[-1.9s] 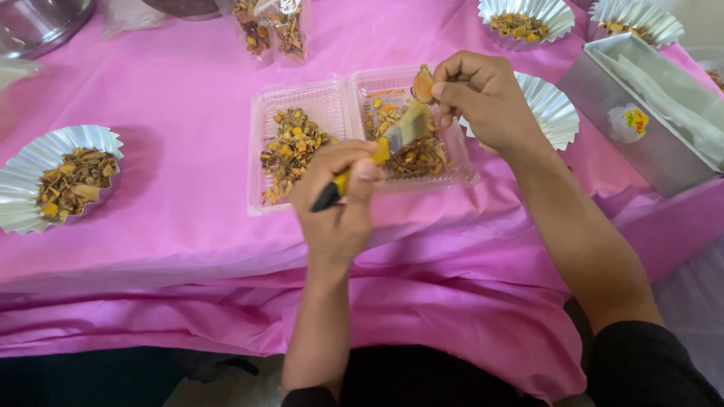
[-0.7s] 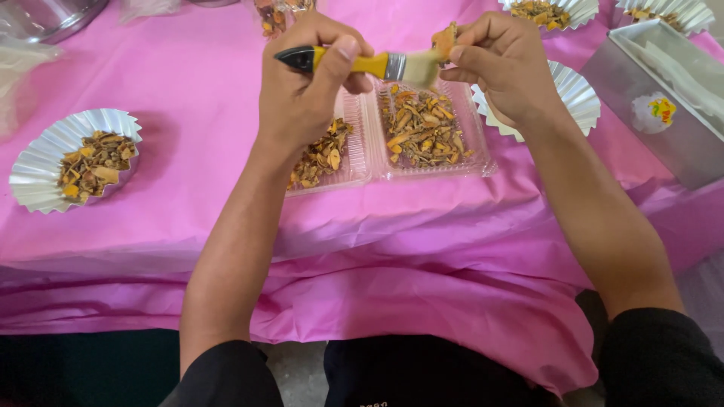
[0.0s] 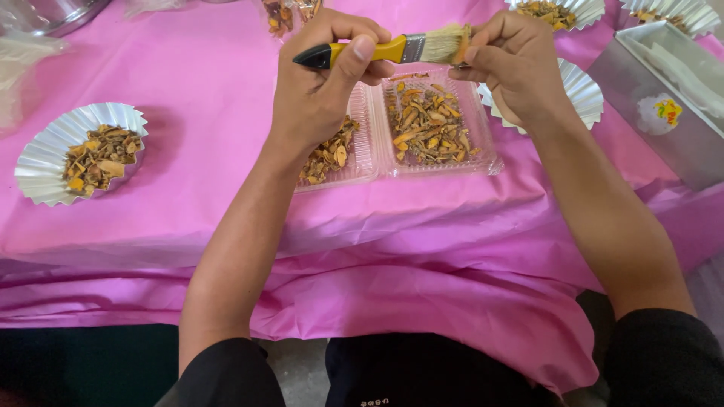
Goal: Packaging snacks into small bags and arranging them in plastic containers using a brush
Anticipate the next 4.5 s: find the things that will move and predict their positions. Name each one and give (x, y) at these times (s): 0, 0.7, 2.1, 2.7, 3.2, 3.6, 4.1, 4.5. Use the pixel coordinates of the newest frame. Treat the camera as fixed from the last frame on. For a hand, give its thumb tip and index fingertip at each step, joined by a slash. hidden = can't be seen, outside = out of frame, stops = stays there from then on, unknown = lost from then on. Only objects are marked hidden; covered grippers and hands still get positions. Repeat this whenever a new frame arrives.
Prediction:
yellow and black paintbrush: (382, 51) (376, 66) (364, 52) (372, 67) (373, 64) stops
broad orange dried slice: (462, 44) (455, 38) (453, 49) (455, 44) (456, 47) (460, 46) (449, 53) (444, 61)
left hand: (367, 39)/(380, 40) (366, 37)/(374, 55) (342, 29)/(359, 42) (361, 42)/(378, 55) (361, 43)/(378, 53) (355, 41)/(370, 47) (358, 43)/(372, 50) (362, 42)/(381, 51)
right hand: (463, 52)/(474, 49) (458, 50)/(458, 26) (459, 66)/(448, 33) (453, 59)/(448, 39) (447, 51)/(452, 45) (446, 55)/(456, 46) (465, 53)/(442, 43) (448, 67)/(439, 47)

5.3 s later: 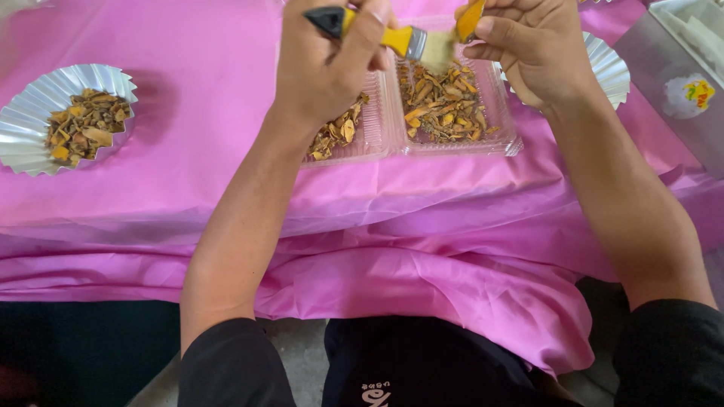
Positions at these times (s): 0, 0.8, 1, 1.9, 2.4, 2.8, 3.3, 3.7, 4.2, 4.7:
yellow and black paintbrush: (385, 35) (390, 20) (398, 41) outside outside outside outside outside outside (400, 5)
broad orange dried slice: (469, 19) (481, 11) (477, 5) (480, 10) (505, 11) outside outside stops
left hand: (385, 5)/(392, 28) (394, 7)/(401, 28) (396, 28)/(399, 44) outside outside outside outside outside outside/(392, 1) outside/(405, 6)
right hand: (475, 27)/(471, 9) (478, 19)/outside (483, 15)/outside (479, 31)/outside (509, 27)/(505, 5) (485, 6)/outside (482, 9)/outside (484, 11)/outside (485, 10)/outside (481, 12)/outside

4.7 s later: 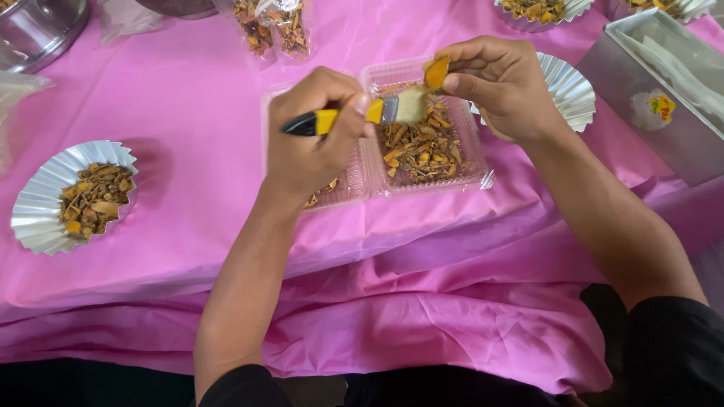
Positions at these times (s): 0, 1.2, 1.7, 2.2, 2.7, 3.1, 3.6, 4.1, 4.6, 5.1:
yellow and black paintbrush: (358, 114) (369, 103) (364, 109) (355, 109) (359, 118) (371, 118) (374, 105) (374, 105) (363, 109) (362, 110)
broad orange dried slice: (437, 72) (441, 79) (441, 71) (437, 71) (435, 75) (437, 76) (442, 71) (445, 75) (488, 95) (534, 116)
left hand: (363, 99)/(363, 111) (370, 112)/(369, 104) (362, 106)/(365, 114) (353, 97)/(359, 109) (365, 107)/(359, 123) (375, 109)/(369, 125) (377, 112)/(373, 111) (376, 114)/(369, 107) (370, 103)/(361, 115) (368, 102)/(359, 116)
right hand: (441, 83)/(439, 60) (447, 83)/(440, 57) (446, 82)/(439, 54) (445, 83)/(438, 56) (447, 86)/(437, 60) (447, 87)/(438, 60) (451, 65)/(443, 60) (446, 72)/(447, 72) (526, 81)/(529, 84) (406, 143)/(395, 143)

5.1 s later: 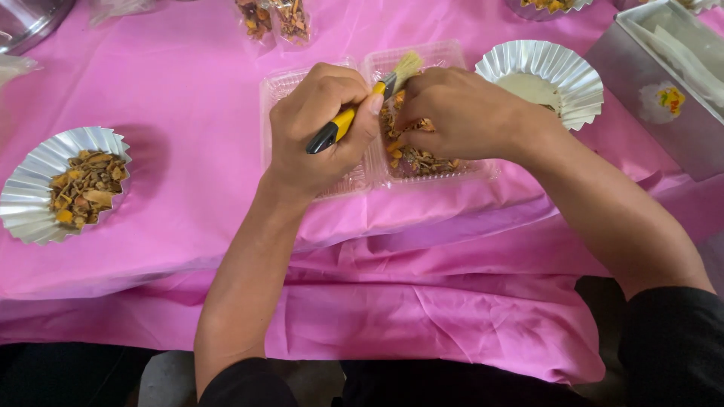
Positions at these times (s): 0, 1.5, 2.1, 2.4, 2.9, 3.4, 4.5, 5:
yellow and black paintbrush: (366, 99) (361, 102) (371, 113) (372, 115) (372, 104) (369, 101) (359, 102) (372, 111)
left hand: (373, 92)/(363, 106) (362, 99)/(362, 102) (374, 103)/(365, 115) (373, 108)/(365, 120) (377, 105)/(371, 105) (367, 105)/(369, 107) (367, 98)/(359, 101) (374, 104)/(365, 114)
right hand: (408, 135)/(396, 135) (449, 76)/(442, 66) (453, 76)/(441, 67) (451, 71)/(450, 66) (440, 75)/(445, 76) (445, 65)/(451, 71) (395, 119)/(387, 129) (427, 72)/(429, 67)

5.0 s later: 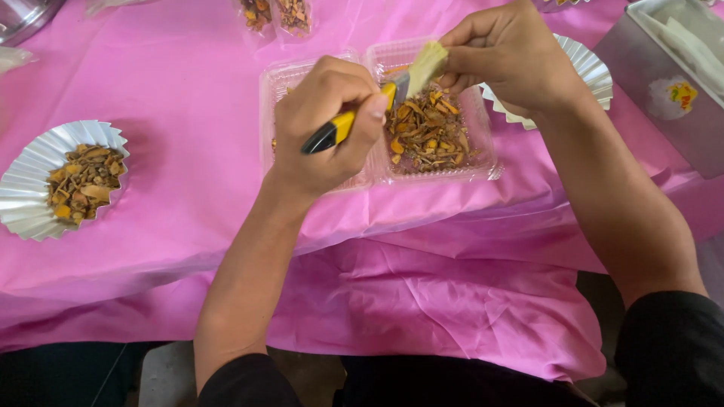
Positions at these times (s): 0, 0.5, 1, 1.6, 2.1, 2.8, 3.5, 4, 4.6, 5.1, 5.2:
yellow and black paintbrush: (376, 103) (369, 94) (369, 97) (371, 94) (350, 81) (351, 98) (351, 88) stops
small thin brown dried piece: (439, 52) (442, 54) (441, 55) (444, 55) (445, 57) (446, 54) (456, 55) (527, 73) hidden hidden hidden
left hand: (378, 95)/(368, 106) (374, 98)/(370, 99) (372, 98)/(365, 96) (376, 92)/(369, 104) (337, 74)/(333, 86) (349, 75)/(343, 92) (339, 75)/(339, 81) (345, 74)/(338, 86) (354, 74)/(341, 94) stops
right hand: (432, 63)/(434, 58) (436, 58)/(439, 57) (437, 54)/(440, 57) (440, 55)/(440, 52) (448, 57)/(445, 53) (449, 60)/(449, 51) (455, 67)/(447, 55) (537, 57)/(526, 67) (421, 98)/(398, 107) (416, 110)/(408, 119) (417, 110)/(421, 118)

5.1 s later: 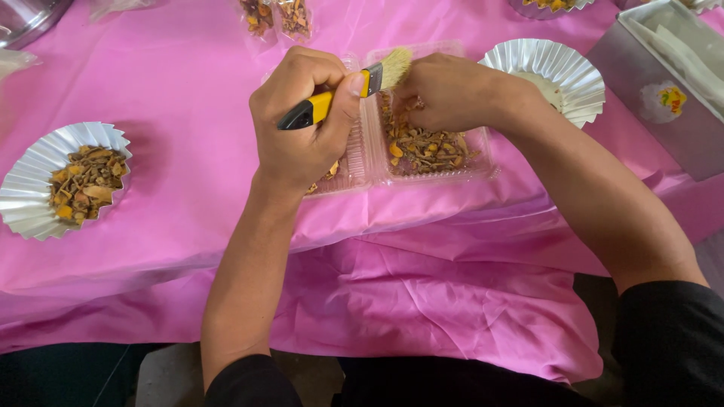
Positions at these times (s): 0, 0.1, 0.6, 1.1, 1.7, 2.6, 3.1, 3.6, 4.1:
yellow and black paintbrush: (346, 90) (347, 90) (348, 97) (364, 109) (347, 100) (341, 96) (348, 90) (341, 94) (361, 102)
small yellow dried chip: hidden hidden (430, 80) (428, 65) (436, 57) (527, 98) hidden hidden hidden
long curved dried sliver: hidden hidden (432, 109) (432, 109) (432, 109) (432, 109) (432, 109) (425, 83) (426, 55)
left hand: (353, 76)/(340, 93) (353, 75)/(341, 96) (353, 83)/(339, 101) (369, 93)/(360, 113) (352, 88)/(346, 102) (342, 71)/(334, 91) (350, 71)/(340, 93) (340, 75)/(331, 99) (366, 91)/(353, 104)
right hand: (415, 112)/(407, 121) (416, 112)/(420, 120) (430, 78)/(433, 76) (430, 66)/(433, 63) (442, 58)/(441, 55) (490, 67)/(487, 72) (458, 95)/(432, 88) (448, 84)/(430, 88) (424, 78)/(422, 88)

